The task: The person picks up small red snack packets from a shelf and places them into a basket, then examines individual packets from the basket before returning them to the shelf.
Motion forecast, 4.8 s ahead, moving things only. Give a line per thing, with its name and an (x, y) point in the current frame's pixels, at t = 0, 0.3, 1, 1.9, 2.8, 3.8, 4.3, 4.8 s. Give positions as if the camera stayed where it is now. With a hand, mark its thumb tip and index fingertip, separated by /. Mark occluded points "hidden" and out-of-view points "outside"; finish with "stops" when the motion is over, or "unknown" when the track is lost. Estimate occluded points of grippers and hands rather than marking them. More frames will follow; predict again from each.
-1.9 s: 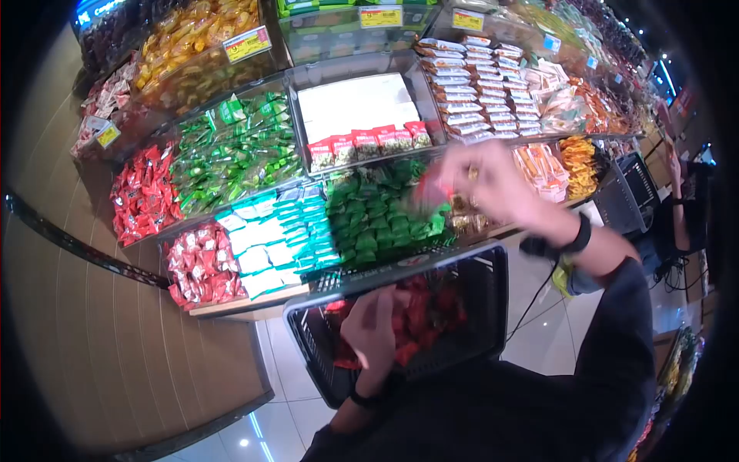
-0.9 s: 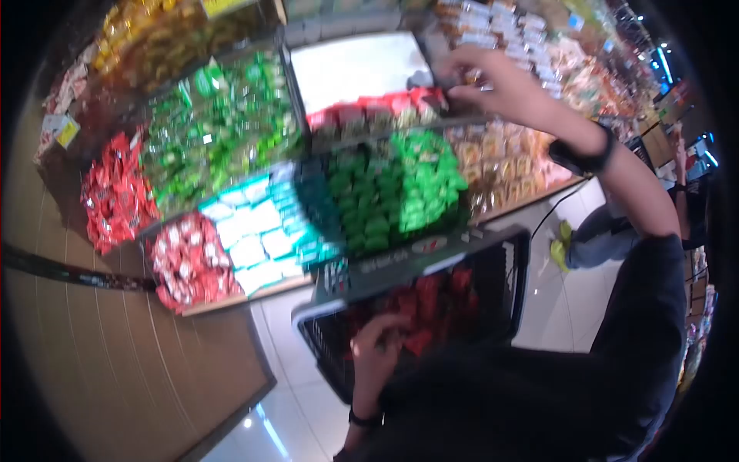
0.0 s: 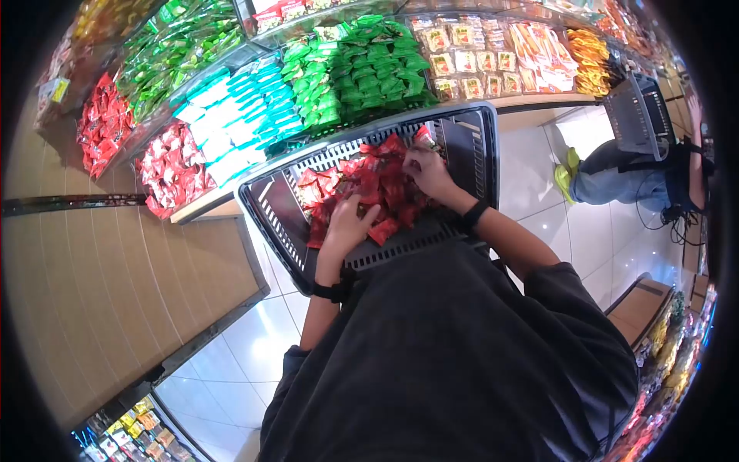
small red snack packet: hidden (394, 184) (392, 196) outside outside outside outside hidden
left hand: (377, 210)/(364, 193) (361, 184)/(387, 201) (385, 216)/(394, 208) outside outside (339, 10)/outside outside (258, 257)/(265, 252)
right hand: (409, 167)/(407, 160) (432, 191)/(426, 185) (411, 208)/(406, 192) outside outside outside outside (437, 220)/(423, 191)

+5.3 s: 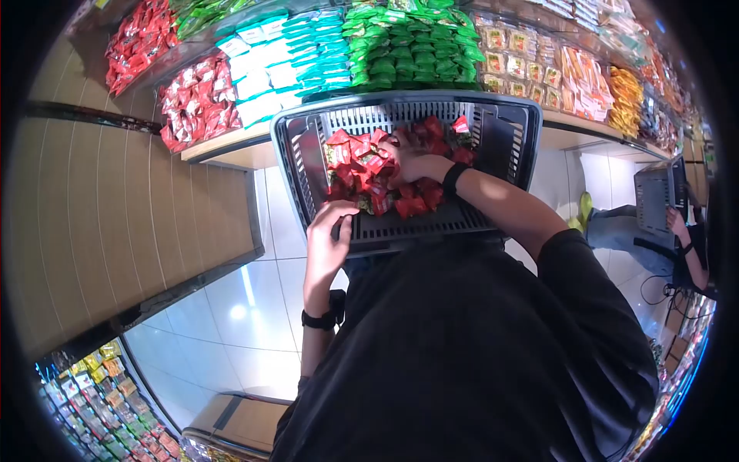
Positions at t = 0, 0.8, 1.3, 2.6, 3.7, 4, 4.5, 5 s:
small red snack packet: hidden hidden hidden (437, 194) (466, 164) (460, 165) (459, 166) (427, 125)
small red snack packet: hidden (394, 180) (382, 154) (378, 176) (417, 168) (401, 186) (393, 177) (341, 139)
left hand: (347, 220)/(355, 210) (385, 159)/(402, 139) (392, 157)/(387, 144) (383, 176)/(379, 163) (447, 172)/(453, 171) (436, 187)/(435, 182) (436, 175)/(432, 173) (381, 135)/(368, 136)
right hand: (392, 190)/(380, 143) (414, 179)/(402, 142) (445, 150)/(437, 141) (441, 200)/(443, 187) (491, 167)/(484, 133) (489, 148)/(477, 149) (497, 182)/(494, 172) (457, 159)/(478, 132)

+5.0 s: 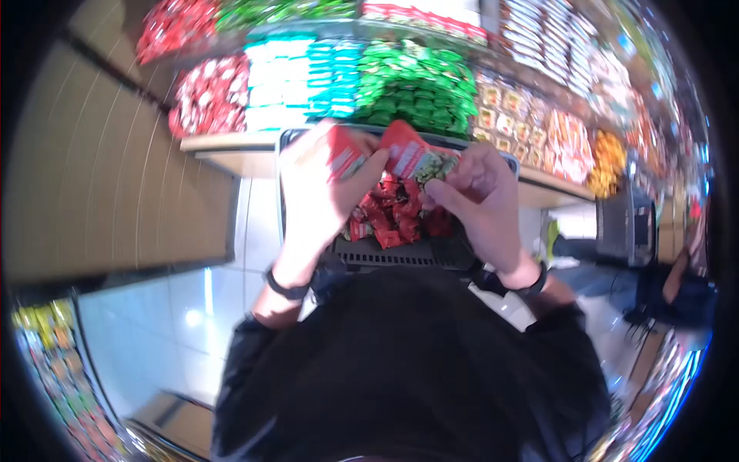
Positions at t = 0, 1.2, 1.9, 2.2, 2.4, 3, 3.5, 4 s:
small red snack packet: (416, 157) outside outside stops
small red snack packet: (344, 154) (322, 180) (329, 180) (335, 163) (352, 152) (401, 169) (395, 161) outside
small red snack packet: hidden hidden hidden hidden (379, 148) (387, 184) (393, 213) (357, 187)
left hand: (377, 157)/(366, 156) (330, 158)/(341, 174) (341, 159)/(351, 174) (332, 141)/(362, 146) (343, 129)/(380, 128) (394, 191)/(404, 197) (387, 190)/(387, 207) (364, 193)/(385, 176)
right hand: (435, 186)/(456, 168) outside outside outside (395, 58)/(389, 49) (411, 134)/(409, 141) (400, 128)/(401, 136) outside

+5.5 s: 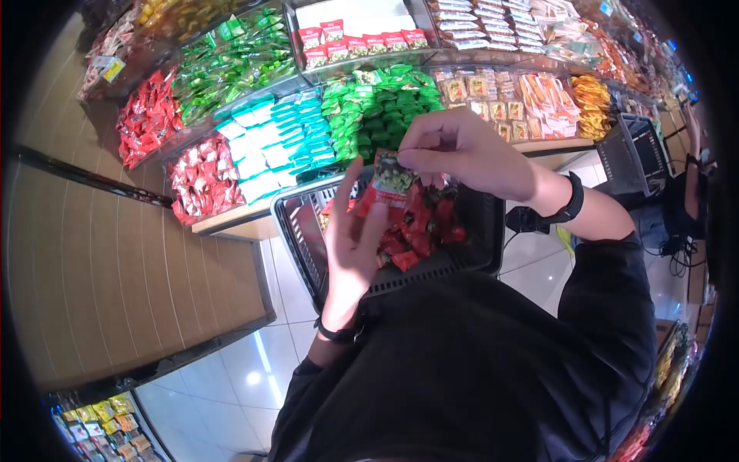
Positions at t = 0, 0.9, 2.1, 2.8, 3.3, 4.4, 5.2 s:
small red snack packet: (389, 187) (370, 191) (360, 25) (355, 25) (340, 19) (356, 19) (354, 30)
left hand: (380, 207)/(360, 164) (356, 186)/(339, 156) (323, 216)/(327, 208) (336, 224)/(338, 216) (353, 232)/(353, 223) (326, 27)/(331, 10) (326, 34)/(335, 20)
right hand: (405, 169)/(408, 171) (398, 206)/(388, 189) (364, 12)/(360, 13) (361, 13)/(358, 16) (370, 5)/outside (365, 10)/outside (358, 16)/(350, 16)

